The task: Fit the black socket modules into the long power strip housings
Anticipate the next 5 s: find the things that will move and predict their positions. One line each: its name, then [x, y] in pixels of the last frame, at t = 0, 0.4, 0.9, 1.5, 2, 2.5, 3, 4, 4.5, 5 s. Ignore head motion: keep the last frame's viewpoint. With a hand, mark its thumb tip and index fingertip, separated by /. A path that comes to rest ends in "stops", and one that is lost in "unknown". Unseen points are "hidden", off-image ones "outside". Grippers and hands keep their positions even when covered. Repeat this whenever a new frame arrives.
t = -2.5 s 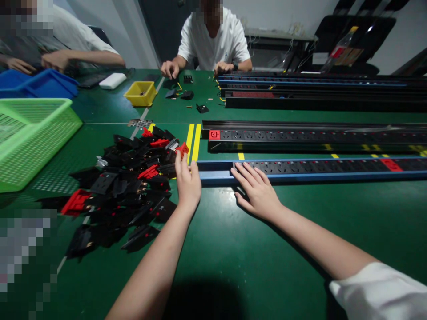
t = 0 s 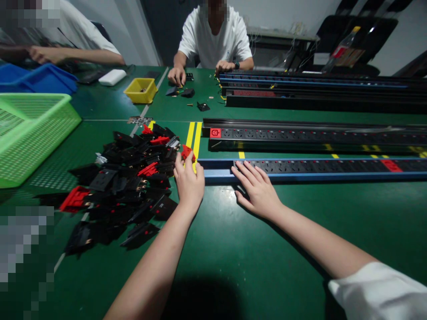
red socket module: [188, 154] [189, 151] [190, 153] [187, 163] [189, 162] [190, 167] [189, 167] [203, 167] [224, 167] [227, 166]
left hand: [198, 164]/[195, 153] [198, 164]/[195, 153] [197, 163]/[185, 149] [185, 164]/[177, 162] [184, 160]/[183, 155] [178, 160]/[187, 161] [178, 160]/[188, 160] [200, 163]/[194, 157] [223, 176]/[220, 164] [228, 181]/[232, 165]

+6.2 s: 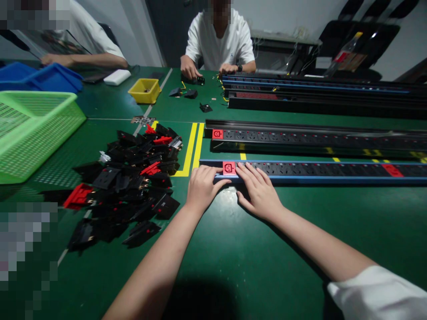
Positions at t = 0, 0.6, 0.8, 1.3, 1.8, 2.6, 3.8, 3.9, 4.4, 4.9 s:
red socket module: [229, 168] [237, 168] stops
black socket module: hidden hidden hidden hidden hidden hidden [176, 165] [179, 166] [184, 166] [186, 164]
left hand: [229, 181]/[223, 172] [228, 181]/[232, 169] [225, 178]/[230, 169] [219, 173]/[224, 168] [212, 169]/[216, 165] [185, 160]/[171, 156] [187, 163]/[179, 157] [188, 164]/[177, 155] [195, 165]/[177, 154] [192, 167]/[179, 161]

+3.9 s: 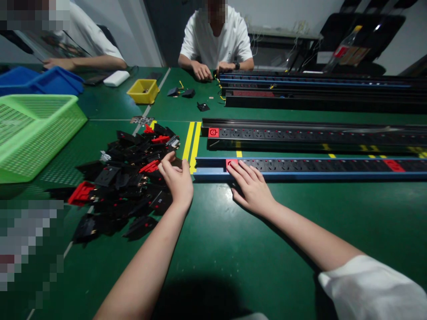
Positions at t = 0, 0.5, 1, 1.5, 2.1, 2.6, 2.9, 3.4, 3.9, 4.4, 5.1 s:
black socket module: [175, 164] [181, 164] [183, 162] [187, 163] [189, 163] stops
left hand: [185, 162]/[174, 153] [191, 163]/[174, 153] [189, 165]/[176, 159] [186, 162]/[179, 161] [187, 163]/[183, 155] [185, 163]/[183, 159] [186, 163]/[190, 158] [188, 162]/[192, 157] [187, 163]/[183, 157] [186, 161]/[187, 156] [185, 158]/[189, 155]

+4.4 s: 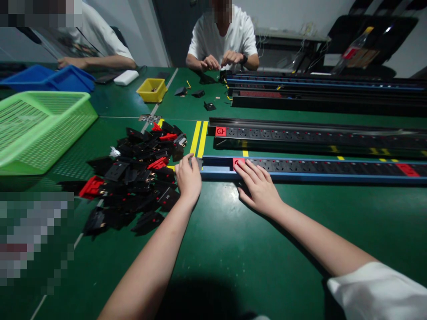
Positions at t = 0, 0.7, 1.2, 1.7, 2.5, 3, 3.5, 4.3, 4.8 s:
black socket module: [197, 164] [198, 163] [199, 163] [199, 162] [202, 163] [210, 163] [226, 164] stops
left hand: [193, 159]/[194, 154] [193, 156]/[196, 153] [197, 159]/[196, 154] [199, 161]/[194, 153] [202, 161]/[199, 152] [212, 162]/[204, 153] [219, 166]/[218, 157] [220, 167]/[222, 161] [217, 165]/[217, 159]
right hand: [242, 188]/[236, 167] [242, 188]/[236, 167] [241, 188]/[235, 166] [241, 188]/[235, 166] [242, 188]/[235, 166] [241, 188]/[235, 167] [241, 188]/[235, 167] [241, 188]/[235, 167] [232, 192]/[229, 168]

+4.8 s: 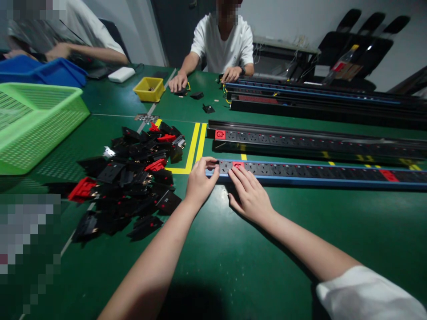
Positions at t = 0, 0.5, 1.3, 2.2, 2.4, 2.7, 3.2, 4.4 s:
red socket module: [238, 166] [245, 167] [264, 168] stops
black socket module: [225, 166] [232, 166] [248, 167] stops
black socket module: hidden hidden hidden [169, 204] [169, 204] [169, 204] [169, 204] [187, 210]
pile of black and red socket modules: [131, 180] [131, 180] [131, 180] [131, 180] [131, 180] [134, 179] hidden [146, 172]
left hand: [217, 168]/[217, 162] [218, 171]/[218, 168] [217, 170]/[218, 165] [92, 129]/[99, 129] [94, 147]/[94, 144] [112, 141]/[110, 137] unknown
right hand: [232, 195]/[229, 171] [231, 196]/[228, 172] [229, 195]/[227, 171] [244, 184]/[244, 166] [241, 185]/[237, 166] [241, 185]/[237, 169] stops

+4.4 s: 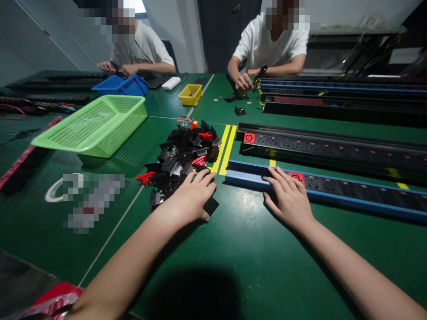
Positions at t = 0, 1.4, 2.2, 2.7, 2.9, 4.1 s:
black socket module: [210, 206] [250, 183] [222, 167] stops
left hand: [206, 218]/[216, 190] [249, 194]/[245, 173] [219, 162]/[217, 160] [217, 160]/[216, 154] [217, 159]/[220, 156] [217, 158]/[222, 157]

